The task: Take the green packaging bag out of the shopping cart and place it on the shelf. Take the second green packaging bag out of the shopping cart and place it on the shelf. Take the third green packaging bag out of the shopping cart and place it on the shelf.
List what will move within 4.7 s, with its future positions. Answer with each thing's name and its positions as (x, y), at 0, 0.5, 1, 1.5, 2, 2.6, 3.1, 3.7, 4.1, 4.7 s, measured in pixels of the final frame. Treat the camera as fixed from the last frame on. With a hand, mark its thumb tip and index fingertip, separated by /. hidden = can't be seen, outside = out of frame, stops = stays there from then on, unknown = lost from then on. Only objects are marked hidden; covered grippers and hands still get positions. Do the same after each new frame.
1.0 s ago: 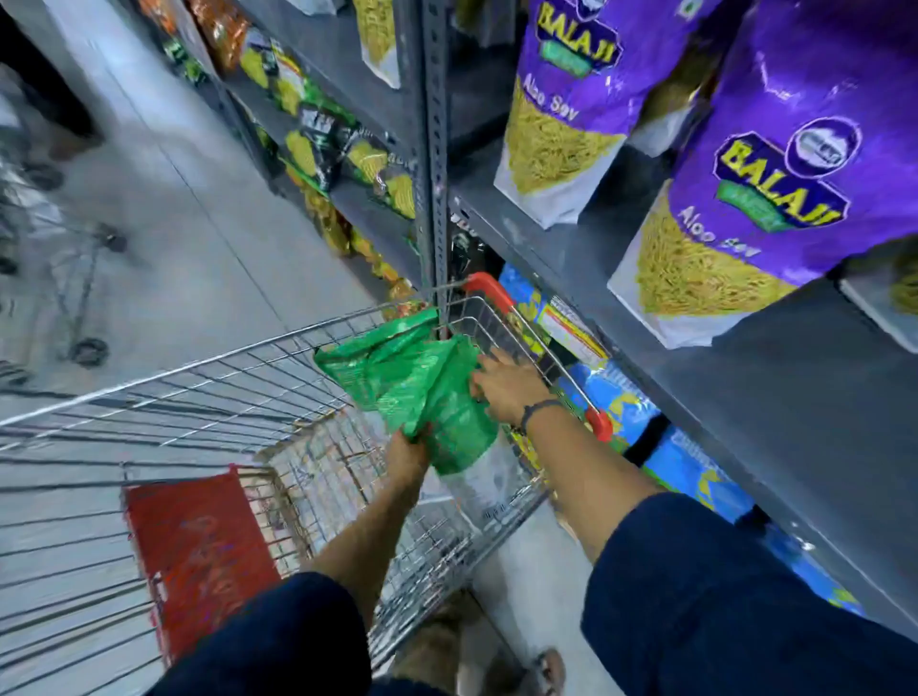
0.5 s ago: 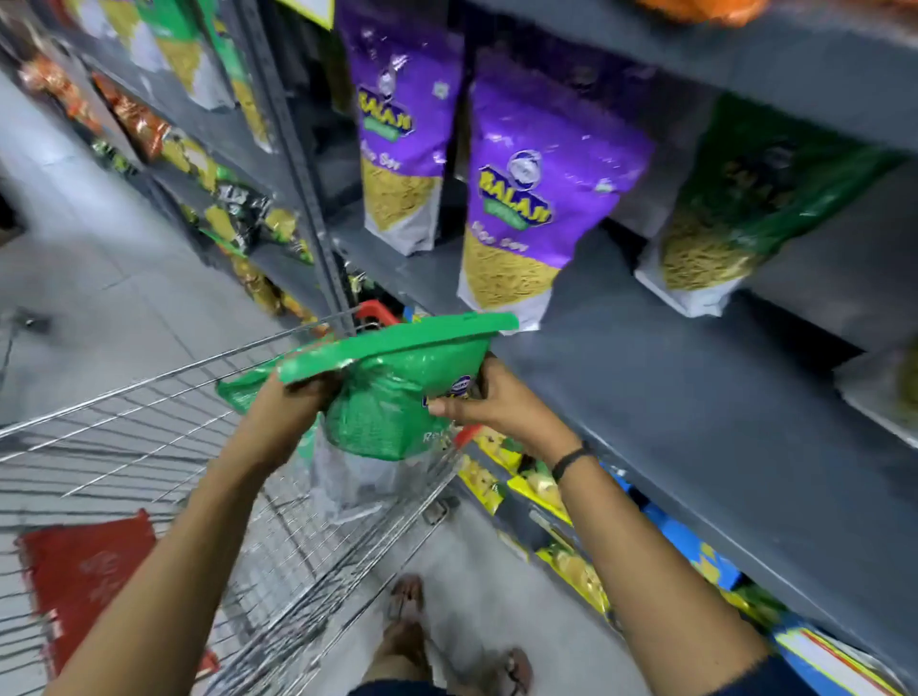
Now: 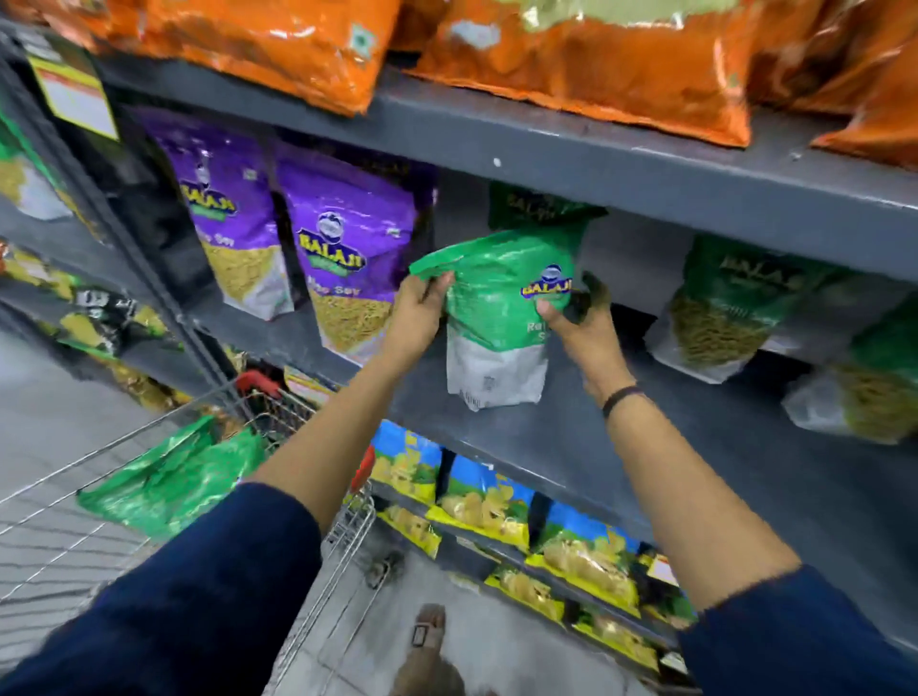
green Balaji snack bag: (502, 311) (475, 306) (510, 292) (513, 303) stops
green Balaji snack bag: (205, 485) (205, 485) (205, 485) (205, 485) (224, 508) (249, 421) (713, 363) (718, 389) (723, 370) (679, 379)
left hand: (446, 284)/(450, 280) (428, 290)/(434, 295) (456, 296)/(463, 309) (207, 466)/(216, 469) (185, 505)/(179, 507) (182, 400)/(177, 377) (651, 317)/(653, 314) (643, 375)/(648, 373) (676, 364)/(677, 362) (324, 419)/(341, 413)
right hand: (542, 303)/(567, 286) (572, 340)/(554, 345) (553, 321)/(533, 325) (400, 399)/(390, 394) (232, 463)/(253, 428) (309, 388)/(314, 374) (822, 299)/(838, 278) (822, 429)/(783, 415) (762, 424)/(759, 406) (485, 425)/(493, 414)

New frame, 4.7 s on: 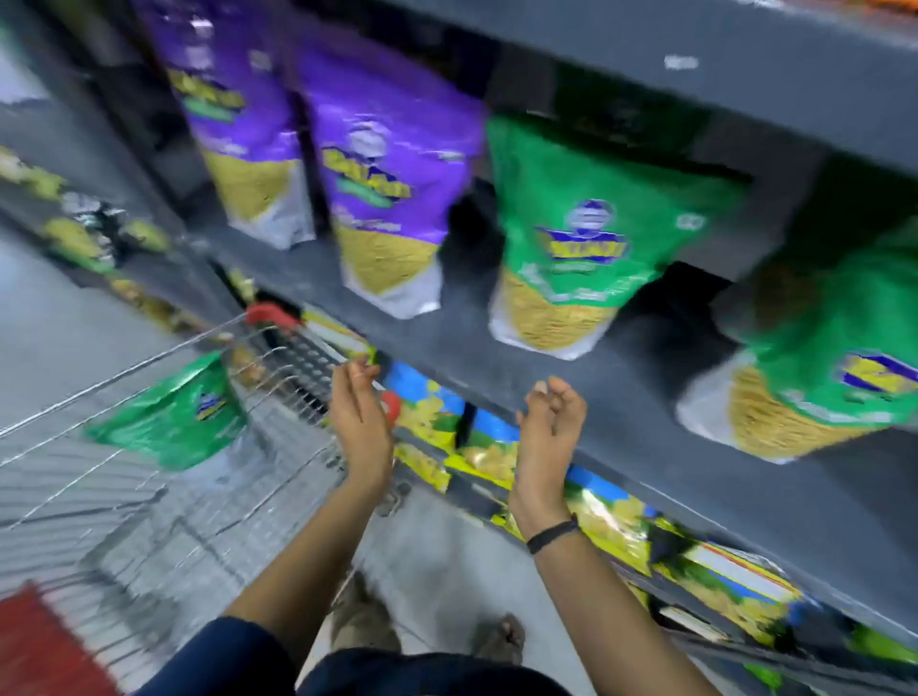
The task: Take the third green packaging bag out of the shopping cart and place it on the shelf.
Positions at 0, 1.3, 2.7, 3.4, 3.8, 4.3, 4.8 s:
green Balaji snack bag: (189, 425) (311, 417) outside outside outside outside outside
left hand: (346, 377)/(363, 370) (190, 422)/(189, 416) outside outside outside (708, 418)/(688, 411) (681, 362)/(690, 354)
right hand: (527, 396)/(537, 385) (350, 387)/(362, 388) outside outside outside (875, 488)/(834, 475) (781, 429)/(780, 410)

